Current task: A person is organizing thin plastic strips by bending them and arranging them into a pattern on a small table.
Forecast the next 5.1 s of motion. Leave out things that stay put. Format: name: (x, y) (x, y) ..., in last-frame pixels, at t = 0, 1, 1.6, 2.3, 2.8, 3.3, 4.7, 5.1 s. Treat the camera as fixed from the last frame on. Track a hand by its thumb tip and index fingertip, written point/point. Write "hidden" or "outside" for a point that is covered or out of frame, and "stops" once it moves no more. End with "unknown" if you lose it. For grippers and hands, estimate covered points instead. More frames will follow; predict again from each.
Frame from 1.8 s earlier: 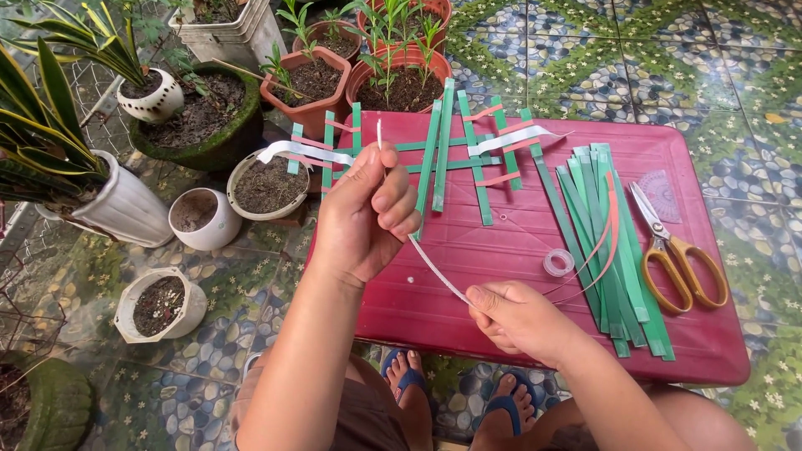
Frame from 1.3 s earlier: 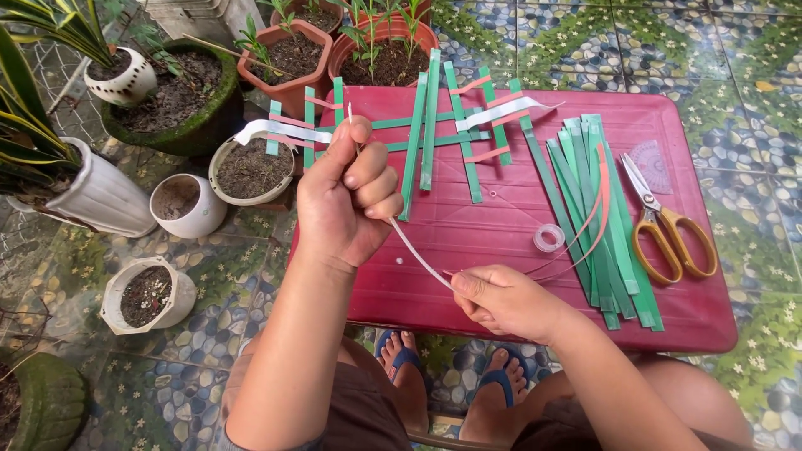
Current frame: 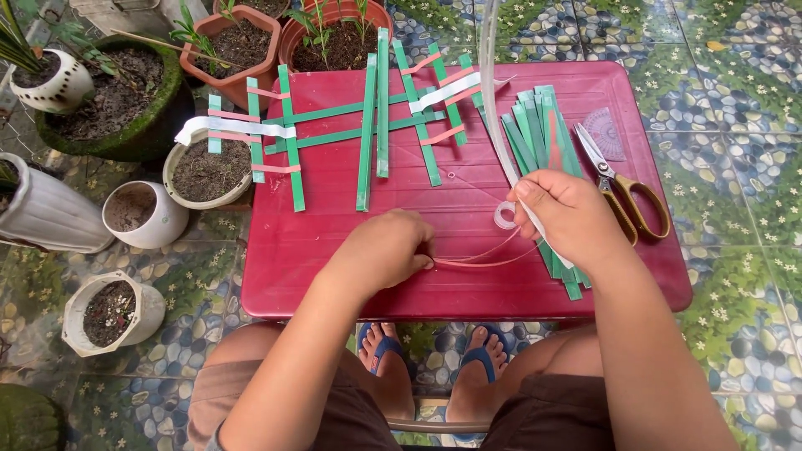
white plastic strips: (509, 169) (499, 158) (476, 168) (438, 185) (420, 192) (420, 194) (416, 185) (422, 192)
pink plastic strips: (501, 256) (465, 205) (450, 230) (431, 259) (430, 259) (427, 255) (439, 232) (455, 249)
left hand: (426, 265)/(424, 259) (376, 162)/(377, 163) (367, 159)/(361, 148) (377, 155)/(383, 117) (378, 160)/(381, 152) (375, 155)/(378, 156) (399, 163)/(413, 162) (377, 153)/(398, 141)
right hand: (521, 185)/(511, 201) (510, 177)/(503, 190) (491, 187)/(485, 205) (475, 220)/(464, 240) (457, 230)/(449, 252) (452, 231)/(444, 250) (452, 226)/(442, 245) (459, 229)/(455, 249)

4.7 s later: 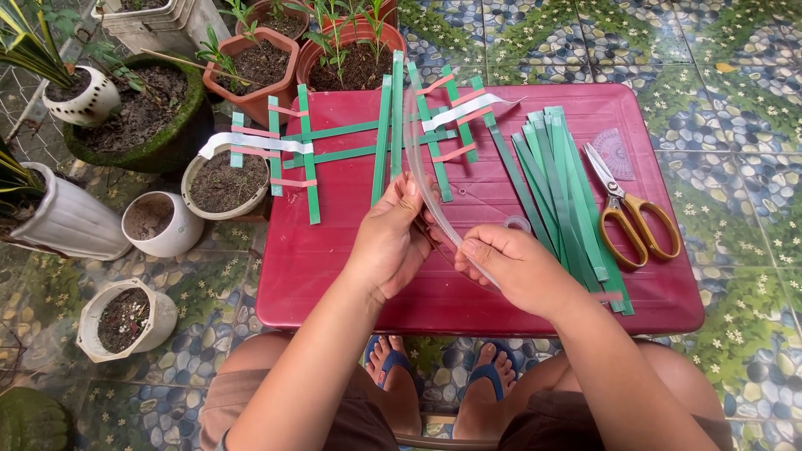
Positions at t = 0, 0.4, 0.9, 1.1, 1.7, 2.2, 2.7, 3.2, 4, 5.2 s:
white plastic strips: (430, 203) (436, 210) (433, 210) (418, 211) (416, 224) (429, 222) (427, 243) (429, 256) (430, 258) (429, 263)
pink plastic strips: (451, 249) (467, 266) (446, 285) (463, 288) (470, 301) (473, 303) (449, 283) (442, 280) (442, 280) (431, 275)
left hand: (414, 182)/(427, 181) (394, 172)/(414, 161) (397, 169)/(416, 153) (401, 173)/(418, 166) (391, 162)/(433, 164) (378, 163)/(403, 181) (338, 155)/(374, 183) (364, 157)/(375, 170) (345, 158)/(371, 161) (353, 160)/(371, 159)
right hand: (464, 244)/(454, 262) (470, 247)/(467, 265) (464, 246)/(455, 260) (454, 245)/(445, 261) (442, 254)/(435, 271) (456, 249)/(449, 266) (462, 264)/(459, 282) (460, 278)/(459, 297) (462, 278)/(458, 293) (446, 283)/(438, 295)

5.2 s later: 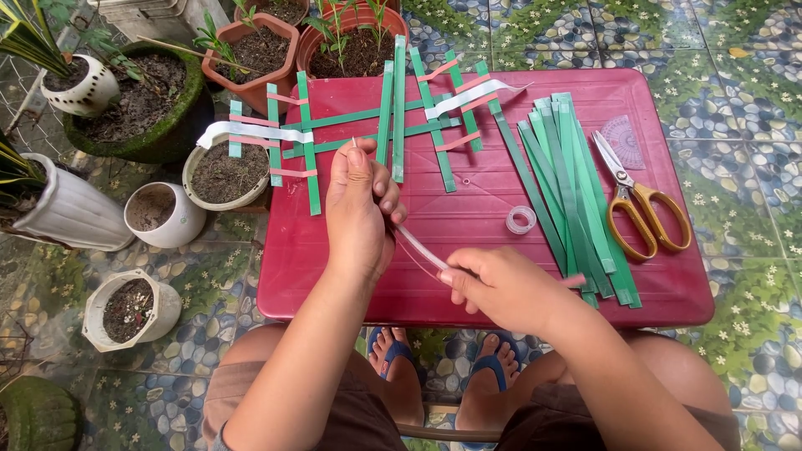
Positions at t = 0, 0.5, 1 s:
pink plastic strips: (432, 268) (430, 262) (439, 249)
left hand: (351, 150)/(370, 148) (356, 148)/(382, 137) (394, 164)/(394, 130)
right hand: (448, 276)/(440, 288) (440, 268)/(442, 285) (447, 260)/(455, 273)

